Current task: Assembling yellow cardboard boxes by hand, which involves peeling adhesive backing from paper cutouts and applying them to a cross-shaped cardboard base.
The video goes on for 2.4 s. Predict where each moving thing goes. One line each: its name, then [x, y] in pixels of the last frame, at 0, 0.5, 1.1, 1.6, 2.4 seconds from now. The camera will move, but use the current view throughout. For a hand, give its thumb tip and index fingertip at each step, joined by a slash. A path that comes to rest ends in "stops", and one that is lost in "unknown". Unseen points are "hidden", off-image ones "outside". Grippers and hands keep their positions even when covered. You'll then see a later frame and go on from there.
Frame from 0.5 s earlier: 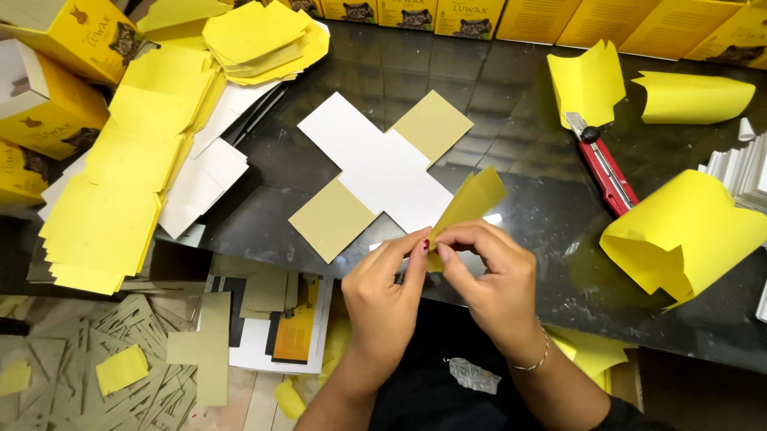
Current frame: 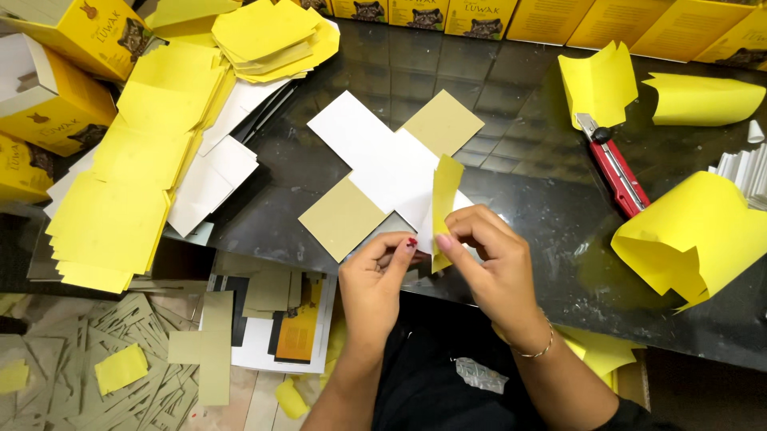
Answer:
white adhesive cutout with yellow backing: [443, 210] [435, 223] [420, 235] [329, 238] [314, 211]
cross-shaped white and tan cardboard base: [393, 170] [393, 170] [393, 170] [399, 169] [522, 242]
left hand: [408, 240]/[419, 238] [395, 247]/[407, 245] [337, 256]/[394, 249] [321, 274]/[314, 259] [297, 235]/[270, 214]
right hand: [437, 236]/[446, 251] [455, 211]/[456, 231] [468, 224]/[468, 242] [415, 250]/[417, 213] [498, 357]/[485, 279]

